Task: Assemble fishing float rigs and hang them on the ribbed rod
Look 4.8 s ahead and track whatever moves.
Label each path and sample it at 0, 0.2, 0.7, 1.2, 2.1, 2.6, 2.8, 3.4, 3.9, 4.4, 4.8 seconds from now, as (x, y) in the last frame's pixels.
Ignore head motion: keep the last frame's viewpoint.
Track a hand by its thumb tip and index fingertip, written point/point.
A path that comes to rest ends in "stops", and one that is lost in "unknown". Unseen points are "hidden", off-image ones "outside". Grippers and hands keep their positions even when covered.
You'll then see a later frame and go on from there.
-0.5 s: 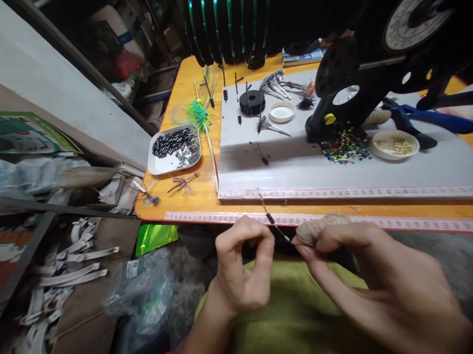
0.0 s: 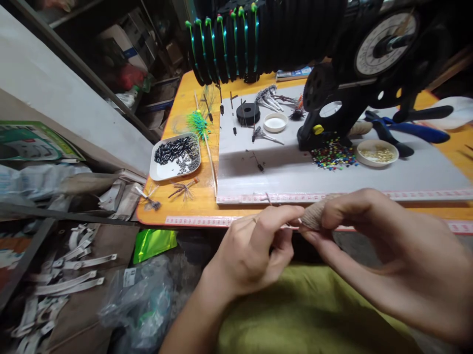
black float rig on fishing line: (271, 204) (261, 205) (245, 205) (240, 204) (250, 203) (245, 203) (238, 203) (243, 208) (247, 212) (251, 214) (259, 212)
left hand: (290, 235)/(306, 209) (294, 236)/(306, 216) (272, 232)/(275, 235) (265, 229)/(266, 230) (267, 220)/(267, 225) (268, 228)/(269, 227) (265, 230)/(272, 226) (262, 224)/(255, 229) (266, 236)/(263, 233) (266, 236)/(274, 234) (272, 236)/(273, 238)

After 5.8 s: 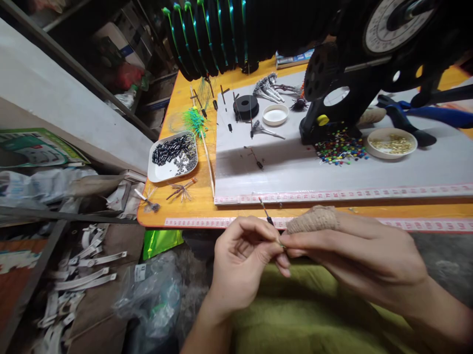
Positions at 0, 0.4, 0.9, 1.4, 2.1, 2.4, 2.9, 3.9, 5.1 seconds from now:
black float rig on fishing line: (270, 219) (278, 217) (258, 213) (286, 195) (268, 193) (272, 187) (278, 177) (280, 179) (290, 181)
left hand: (284, 244)/(276, 244) (284, 237)/(263, 238) (273, 241)/(285, 231) (273, 227)/(281, 222) (268, 204)/(272, 205) (273, 196)/(277, 197) (274, 196)/(278, 197) (272, 194)/(277, 197) (270, 194)/(279, 196)
right hand: (299, 248)/(283, 247) (300, 242)/(284, 243) (295, 228)/(295, 234) (300, 226)/(302, 231) (301, 207)/(301, 208) (304, 200)/(304, 201) (304, 200)/(305, 201) (310, 202)/(312, 202) (325, 201)/(324, 198)

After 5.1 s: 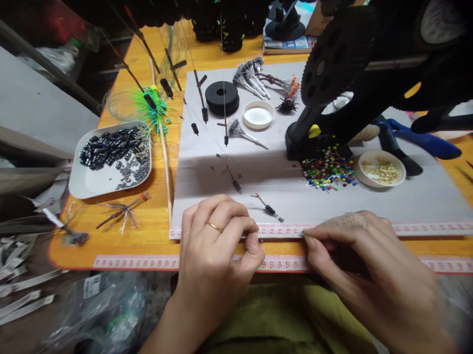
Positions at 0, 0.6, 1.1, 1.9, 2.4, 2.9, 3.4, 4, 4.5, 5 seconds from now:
black float rig on fishing line: (270, 209) (268, 210) (272, 220) (282, 230) (275, 229) (271, 228) (269, 227) (259, 214) (266, 218) (261, 207)
left hand: (244, 228)/(255, 235) (246, 228)/(251, 235) (283, 265)/(288, 284) (322, 286)/(316, 279) (313, 283)/(308, 278) (336, 295)/(328, 272) (317, 284)/(314, 281) (309, 275)/(303, 256) (266, 241)/(275, 243) (255, 230)/(258, 234)
right hand: (309, 238)/(309, 238) (306, 241)/(309, 241) (321, 248)/(320, 247) (337, 267)/(335, 278) (326, 271)/(329, 282) (330, 274)/(328, 280) (330, 269)/(327, 272) (321, 260)/(331, 274) (313, 243)/(320, 253) (296, 233)/(305, 239)

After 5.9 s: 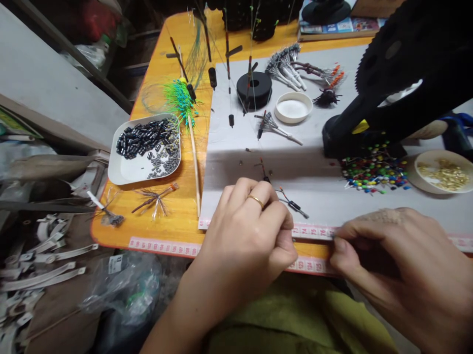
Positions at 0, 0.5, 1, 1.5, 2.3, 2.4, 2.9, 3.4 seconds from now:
black float rig on fishing line: (294, 206) (293, 205) (295, 206) (295, 206) (296, 207) (297, 207) (299, 210) (330, 279)
left hand: (278, 222)/(283, 230) (277, 223)/(283, 233) (274, 224)/(283, 234) (275, 224)/(283, 235) (273, 221)/(283, 232) (273, 222)/(282, 232) (282, 235)/(297, 250) (344, 331)/(368, 319)
right hand: (330, 238)/(339, 241) (333, 236)/(340, 241) (340, 236)/(347, 245) (341, 237)/(348, 244) (339, 238)/(347, 244) (340, 238)/(347, 243) (350, 246)/(357, 252) outside

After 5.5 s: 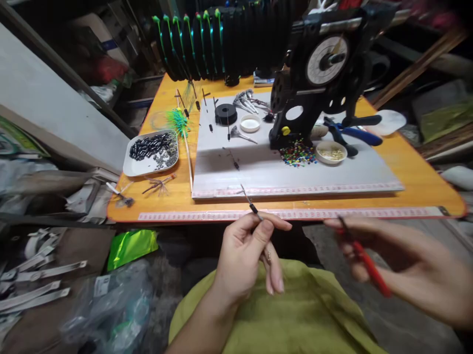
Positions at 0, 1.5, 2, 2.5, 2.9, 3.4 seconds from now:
black float rig on fishing line: (253, 208) (249, 209) (245, 210) (240, 216) hidden hidden
red-handled scissors: (361, 254) (323, 283) (360, 235) (404, 177) (404, 177) hidden
left hand: (269, 220)/(289, 231) (260, 220)/(277, 238) (255, 221)/(269, 237) (257, 248)/(270, 252) (238, 242)/(241, 231) (239, 242)/(241, 256)
right hand: (333, 273)/(316, 234) (302, 288)/(285, 287) unknown

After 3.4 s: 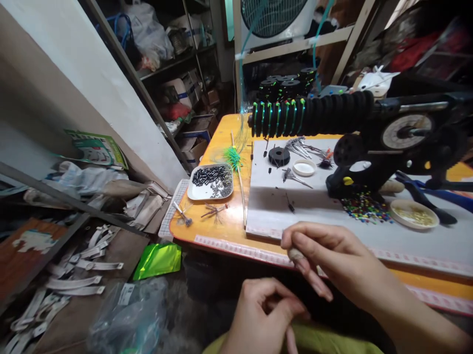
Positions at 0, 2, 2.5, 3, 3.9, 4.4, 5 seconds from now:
small metal swivel: hidden hidden (207, 182) (257, 224) (258, 240) (256, 239) (263, 226)
left hand: (298, 296)/(301, 315) (211, 193)/(213, 197) (205, 184)/(208, 186) (255, 225)/(252, 223) (255, 236)/(241, 224) (255, 241)/(238, 222) (257, 233)/(243, 217)

